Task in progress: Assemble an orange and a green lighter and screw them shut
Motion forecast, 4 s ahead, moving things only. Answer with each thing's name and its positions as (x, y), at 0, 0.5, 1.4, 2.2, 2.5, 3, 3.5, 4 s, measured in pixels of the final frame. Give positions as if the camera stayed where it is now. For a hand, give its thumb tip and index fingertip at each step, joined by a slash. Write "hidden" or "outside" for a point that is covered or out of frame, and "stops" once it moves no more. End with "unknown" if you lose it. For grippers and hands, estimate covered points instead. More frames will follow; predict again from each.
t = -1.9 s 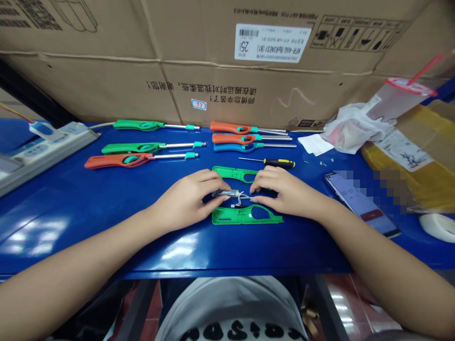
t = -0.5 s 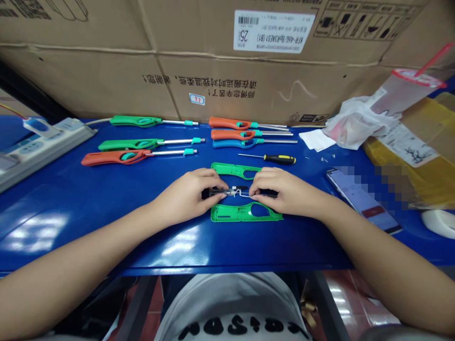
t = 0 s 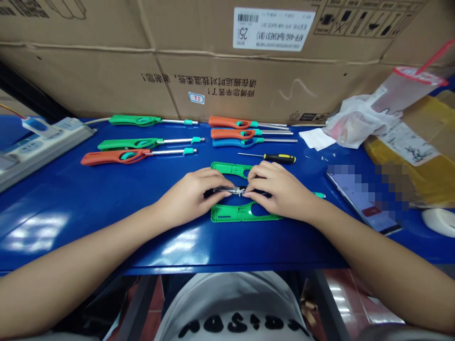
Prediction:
green lighter casing half: (244, 213) (244, 213) (240, 205) (240, 203) (240, 203) (239, 203) (225, 195) (222, 194)
clear lighter fuel tank: (225, 190) (216, 187) (223, 182) stops
metal lighter nozzle with wired igniter: (256, 193) (258, 193) (276, 187) (273, 189) (271, 190) (270, 188) (262, 186) (266, 194)
left hand: (230, 193)/(237, 190) (223, 189)/(229, 186) (228, 213)/(229, 201) (229, 191)/(237, 187) (230, 195)/(239, 189) (235, 218)/(243, 189) (219, 203)/(231, 189) (217, 201)/(228, 189)
right hand: (245, 194)/(248, 196) (249, 193)/(252, 198) (277, 189)/(275, 190) (265, 193)/(266, 190) (263, 194)/(265, 191) (264, 193)/(263, 192) (261, 190)/(256, 192) (261, 196)/(261, 200)

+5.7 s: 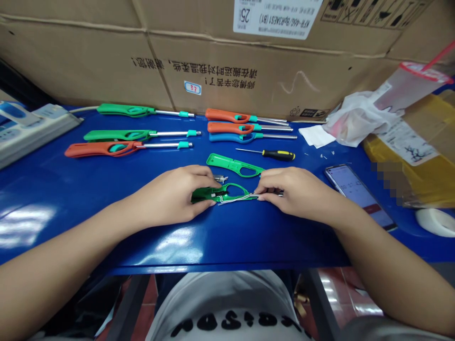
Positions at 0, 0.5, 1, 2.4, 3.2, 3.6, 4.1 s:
green lighter casing half: (218, 193) (219, 193) (222, 196) (224, 199) (230, 198) (234, 194) (234, 195)
metal lighter nozzle with wired igniter: (262, 194) (262, 193) (261, 197) (250, 194) stops
left hand: (212, 201)/(223, 191) (213, 199)/(222, 190) (218, 203)/(226, 193) (225, 193)/(228, 192) (235, 208)/(229, 197) (231, 198)/(233, 199) (233, 204)/(237, 201)
right hand: (262, 195)/(260, 199) (260, 197)/(257, 197) (258, 196)/(262, 200) (237, 194)/(232, 194) (242, 184)/(239, 183) stops

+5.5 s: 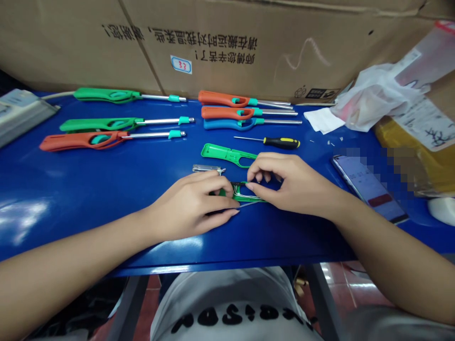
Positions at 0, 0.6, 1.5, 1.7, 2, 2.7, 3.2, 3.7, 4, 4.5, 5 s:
green lighter casing half: (232, 193) (230, 193) (227, 195) (227, 198) (226, 201) (226, 207) (225, 205) (226, 205) (228, 204) (232, 197) (231, 196)
metal lighter nozzle with wired igniter: (255, 196) (255, 196) (255, 197) (255, 196) (258, 196) (258, 198) (258, 196) (261, 196) (261, 198) (267, 195) (270, 193)
left hand: (234, 211)/(240, 207) (232, 200)/(242, 184) (233, 201)/(240, 194) (233, 203)/(240, 198) (234, 204)/(243, 199) (232, 213)/(245, 206) (234, 208)/(242, 201) (231, 207)/(241, 202) (232, 205)/(240, 199) (230, 200)/(240, 195) (226, 197)/(238, 193)
right hand: (254, 185)/(253, 186) (257, 197)/(250, 200) (255, 197)/(250, 200) (257, 196)/(253, 202) (256, 200)/(249, 202) (257, 203)/(254, 205) (258, 198)/(251, 203) (258, 197)/(254, 205) (257, 199)/(252, 200) (265, 171)/(259, 169) (267, 172)/(274, 167)

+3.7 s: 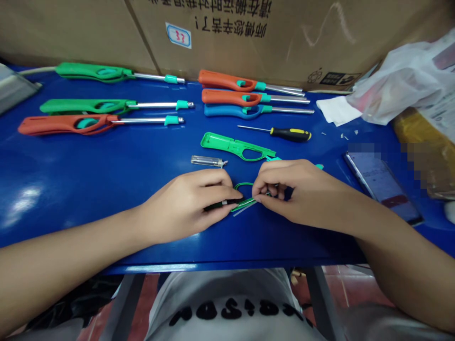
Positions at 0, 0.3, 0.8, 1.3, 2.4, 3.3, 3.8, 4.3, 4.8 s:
green lighter casing half: (227, 202) (229, 201) (234, 194) (233, 192) (235, 193) (235, 195) (234, 193) (237, 190) (239, 190)
metal lighter nozzle with wired igniter: (266, 193) (266, 195) (274, 192) (277, 191) (272, 195) (266, 198) (269, 199) (277, 201) (280, 203)
teal lighter trigger: (274, 160) (274, 160) (278, 161) (279, 162) (253, 180) (248, 187) (249, 187) (255, 185) (258, 187)
left hand: (233, 204)/(243, 199) (233, 202)/(243, 196) (232, 197)/(243, 191) (227, 193)/(241, 189) (228, 191)/(241, 185) (232, 192)/(244, 188) (232, 190)/(248, 182) (231, 196)/(255, 174) (232, 194)/(257, 178)
right hand: (262, 194)/(258, 202) (261, 196)/(255, 197) (272, 165)/(265, 162) (273, 166)/(281, 161) (251, 181)/(245, 182) (245, 189)/(244, 186) (244, 186)/(245, 183) (247, 181)/(253, 180) (250, 187)/(256, 183)

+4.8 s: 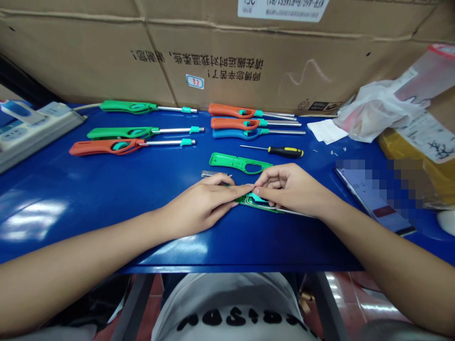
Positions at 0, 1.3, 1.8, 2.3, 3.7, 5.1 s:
metal lighter nozzle with wired igniter: (277, 210) (277, 210) (272, 210) (270, 210) (267, 210) (259, 211)
teal lighter trigger: (258, 197) (260, 201) (259, 203) (257, 204) (255, 203) (252, 205)
left hand: (236, 203)/(257, 188) (238, 208)/(258, 181) (239, 211)/(256, 184) (237, 210)/(255, 183) (236, 212)/(255, 194) (234, 211)/(256, 200)
right hand: (251, 197)/(256, 193) (252, 198)/(257, 199) (250, 196)/(253, 201) (251, 196)/(251, 202) (267, 202)/(268, 207) (266, 205)/(273, 217)

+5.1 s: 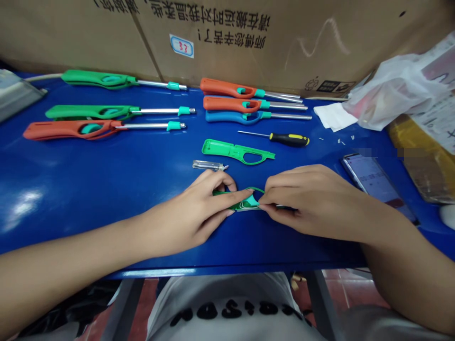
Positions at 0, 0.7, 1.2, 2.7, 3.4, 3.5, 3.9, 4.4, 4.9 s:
green lighter casing half: (236, 203) (235, 204) (237, 202) (239, 201) (236, 197) (236, 197) (237, 192) (241, 192) (241, 192)
clear lighter fuel tank: (209, 166) (209, 166) (209, 166) (209, 166) (206, 166) (206, 167) (218, 189) (224, 192) (224, 191)
metal lighter nozzle with wired igniter: (259, 207) (257, 206) (260, 205) (271, 204) (269, 203) (270, 205) (273, 194) stops
left hand: (230, 208)/(255, 195) (230, 208)/(254, 196) (230, 209)/(253, 195) (232, 212)/(249, 198) (211, 172)/(215, 165) (212, 170)/(214, 167) (225, 192)/(233, 186) (229, 197)/(238, 192) (229, 197)/(238, 190)
right hand: (267, 201)/(274, 213) (267, 200)/(272, 211) (259, 199)/(261, 208) (272, 200)/(269, 208) (250, 205)/(245, 206) (249, 208)/(246, 206) (254, 198)/(253, 200) (255, 195)/(252, 197) (256, 192)/(254, 198)

